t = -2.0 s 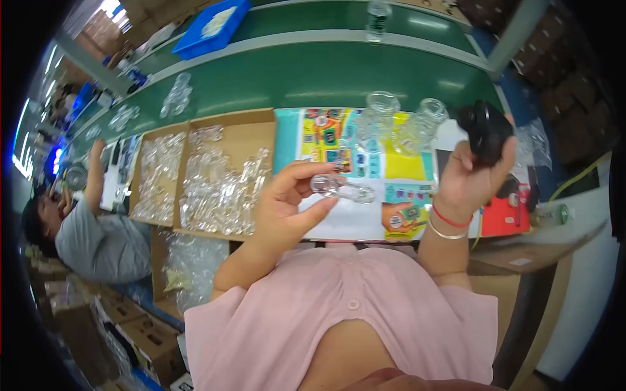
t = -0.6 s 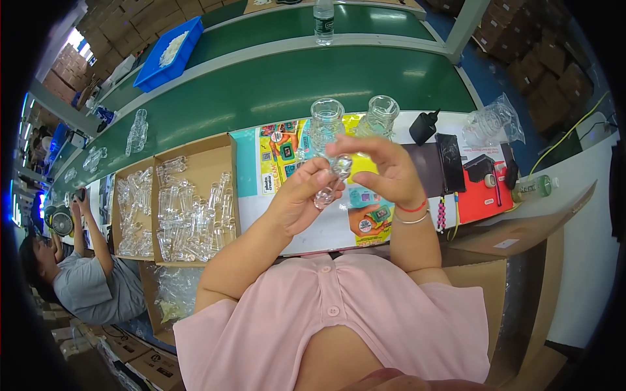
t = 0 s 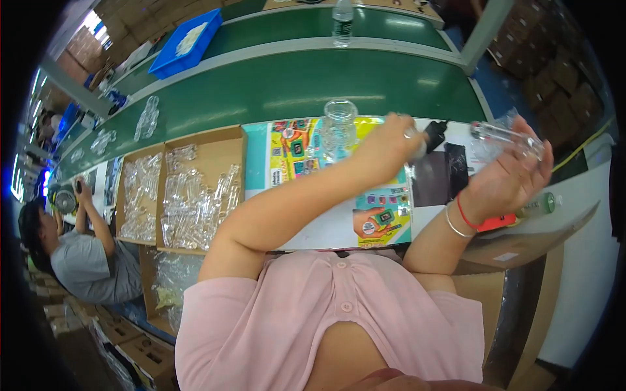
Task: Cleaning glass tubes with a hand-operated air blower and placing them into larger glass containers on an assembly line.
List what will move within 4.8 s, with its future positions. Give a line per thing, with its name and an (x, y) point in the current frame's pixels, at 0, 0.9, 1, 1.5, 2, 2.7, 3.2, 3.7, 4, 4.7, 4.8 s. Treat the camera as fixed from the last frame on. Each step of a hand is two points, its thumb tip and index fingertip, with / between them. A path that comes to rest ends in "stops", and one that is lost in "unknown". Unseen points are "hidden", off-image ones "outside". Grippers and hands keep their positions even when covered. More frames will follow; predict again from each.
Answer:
large clear glass container: (412, 143) (283, 211) (246, 208) (247, 192) (250, 191) (268, 205) (292, 220) (226, 204) (237, 210) (242, 208) (237, 219)
small glass tube with ball end: (507, 140) (329, 170) (317, 189) (306, 203) (301, 206) hidden hidden (274, 219) (281, 207) (256, 233) (254, 236)
left hand: (404, 154)/(423, 137) (297, 243)/(273, 201) (254, 246)/(239, 192) (257, 240)/(223, 175) (263, 240)/(228, 176) (265, 263)/(245, 196) (287, 269)/(271, 209) (240, 262)/(213, 193) (264, 271)/(217, 196) (220, 244)/(199, 196) (220, 243)/(223, 194)
right hand: (534, 158)/(546, 141) (341, 162)/(337, 137) (328, 181)/(323, 154) (311, 201)/(311, 169) (304, 210)/(307, 178) (299, 186)/(266, 169) (297, 230)/(276, 200) (299, 215)/(279, 191) (291, 213)/(278, 196) (270, 246)/(253, 202) (273, 245)/(251, 210)

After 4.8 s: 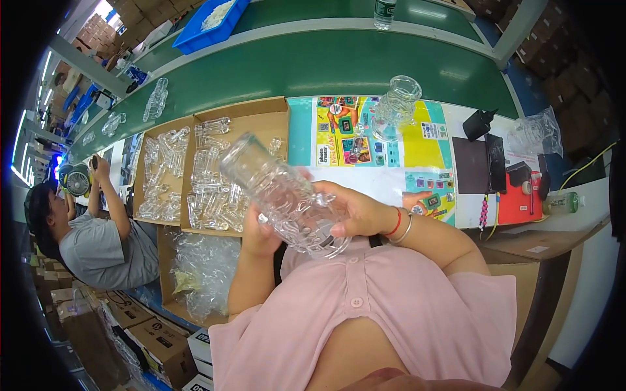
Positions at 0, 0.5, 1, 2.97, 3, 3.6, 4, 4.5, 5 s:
large clear glass container: (286, 198) (277, 194) (259, 192) (250, 191) (249, 186) (301, 247) (296, 242) (311, 75) (284, 64)
small glass tube with ball end: (307, 220) (291, 231) (282, 234) hidden hidden hidden hidden (276, 115) (258, 93)
small glass tube with ball end: (365, 123) (354, 142) (343, 163) (339, 184) (340, 179) (354, 182) (368, 194) (353, 104) (298, 74)
left hand: (273, 225)/(269, 170) (280, 212)/(269, 172) (281, 209)/(267, 162) (297, 208)/(284, 149) (295, 210)/(279, 150) (321, 247)/(284, 181) (314, 247)/(295, 179) (296, 122)/(298, 112) (281, 68)/(267, 69)
right hand: (332, 227)/(302, 189) (346, 147)/(358, 137) (355, 152)/(330, 138) (367, 137)/(338, 115) (366, 150)/(342, 122) (363, 184)/(349, 165) (351, 205)/(334, 159) (420, 137)/(413, 109) (479, 119)/(504, 128)

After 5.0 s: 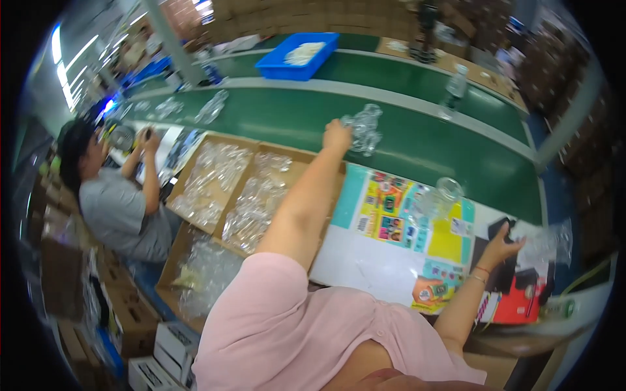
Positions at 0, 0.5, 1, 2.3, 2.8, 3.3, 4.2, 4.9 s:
black squeeze bottle with nozzle: (501, 230) (502, 231) (516, 246) (484, 242) (496, 232) (488, 234) (457, 290) (460, 292)
large clear glass container: (364, 130) (344, 136) stops
small glass tube with ball end: (341, 158) (325, 136) stops
small glass tube with ball end: (373, 144) (354, 147) stops
small glass tube with ball end: hidden hidden (217, 146) (364, 266) (347, 232) (368, 240) (400, 242) (398, 239)
left hand: (357, 128)/(345, 124) (229, 163)/(229, 156) (224, 160)/(219, 158) (367, 250)/(375, 242) (349, 239)/(352, 223) (360, 250)/(363, 231) (386, 265)/(372, 243) (386, 267)/(372, 245)
right hand: (507, 227)/(527, 239) (500, 225)/(505, 228) (520, 230)/(526, 232) (500, 242)/(491, 215) (511, 229)/(503, 216) (504, 221)/(494, 212) (493, 272)/(495, 234) (475, 285)/(488, 247)

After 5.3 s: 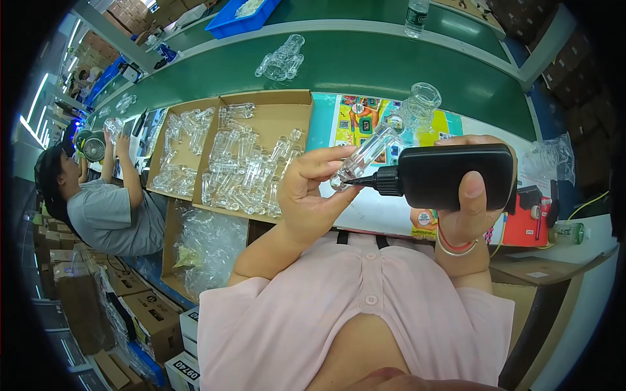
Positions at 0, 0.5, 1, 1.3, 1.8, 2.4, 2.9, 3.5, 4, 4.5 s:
black squeeze bottle with nozzle: (450, 177) (448, 186) (433, 219) (426, 232) (430, 247) (428, 244) (447, 222) (481, 138) (489, 136) (486, 137)
small glass tube with ball end: (367, 153) (366, 156) (365, 157) (368, 167) (381, 192) (373, 182) (370, 177) (342, 122) (312, 134) (312, 134)
left hand: (361, 190)/(336, 166) (358, 187)/(340, 164) (355, 181)/(340, 159) (355, 185)/(343, 156) (357, 201)/(352, 164) (356, 194)/(345, 160) (357, 189)/(343, 158) (354, 129)/(350, 115) (265, 107)/(266, 101) (262, 101)/(256, 89)
right hand: (473, 177)/(473, 138) (464, 193)/(475, 144) (417, 242)/(464, 201) (406, 253)/(460, 227) (419, 280)/(471, 252) (416, 280)/(468, 247) (443, 258)/(481, 197) (505, 136)/(494, 134) (509, 133)/(499, 127) (508, 132)/(499, 128)

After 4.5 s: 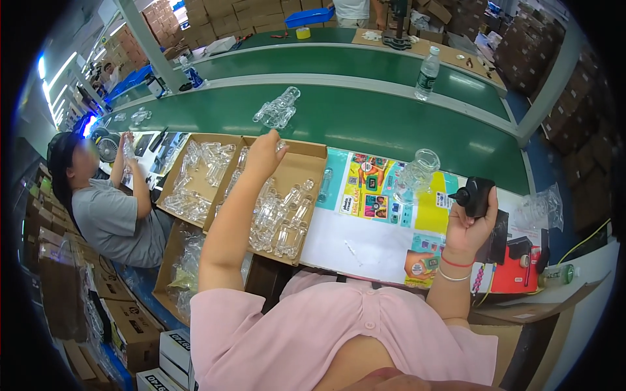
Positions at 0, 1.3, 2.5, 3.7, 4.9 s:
black squeeze bottle with nozzle: (475, 196) (448, 214) (438, 241) (434, 276) (433, 277)
small glass tube with ball end: (279, 147) (375, 201) (380, 209) (361, 230) (368, 232)
left hand: (283, 148)/(279, 136) (363, 227)/(358, 198) (360, 238)/(359, 214) (364, 244)/(359, 210) (364, 244)/(353, 218)
right hand: (495, 191)/(487, 188) (477, 202)/(459, 177) (448, 243)/(458, 209) (420, 303)/(459, 265) (423, 301)/(463, 269)

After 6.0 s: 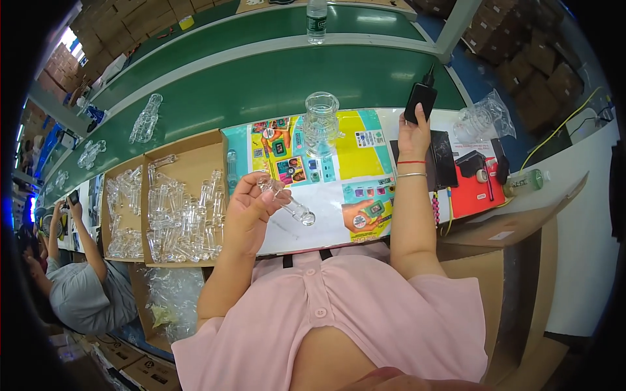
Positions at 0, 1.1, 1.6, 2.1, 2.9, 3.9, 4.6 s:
black squeeze bottle with nozzle: (421, 101) (392, 103) (404, 108) (399, 111) stops
large clear glass container: (321, 122) (321, 122) (321, 122) (321, 122) (268, 134) (242, 177) (304, 262)
small glass tube with ball end: (288, 202) (287, 199) (287, 195) (312, 180) (342, 148) (301, 194) hidden
left hand: (269, 194)/(266, 177) (272, 183)/(278, 171) (276, 182)/(282, 174) (304, 164)/(304, 168) (295, 179)/(262, 131) (267, 233)/(236, 163) (291, 291)/(287, 229)
right hand: (419, 106)/(421, 100) (384, 105)/(397, 100) (397, 109)/(418, 103) (344, 171)/(330, 140) (365, 122)/(340, 104) (307, 195)/(294, 155) (297, 242)/(264, 220)

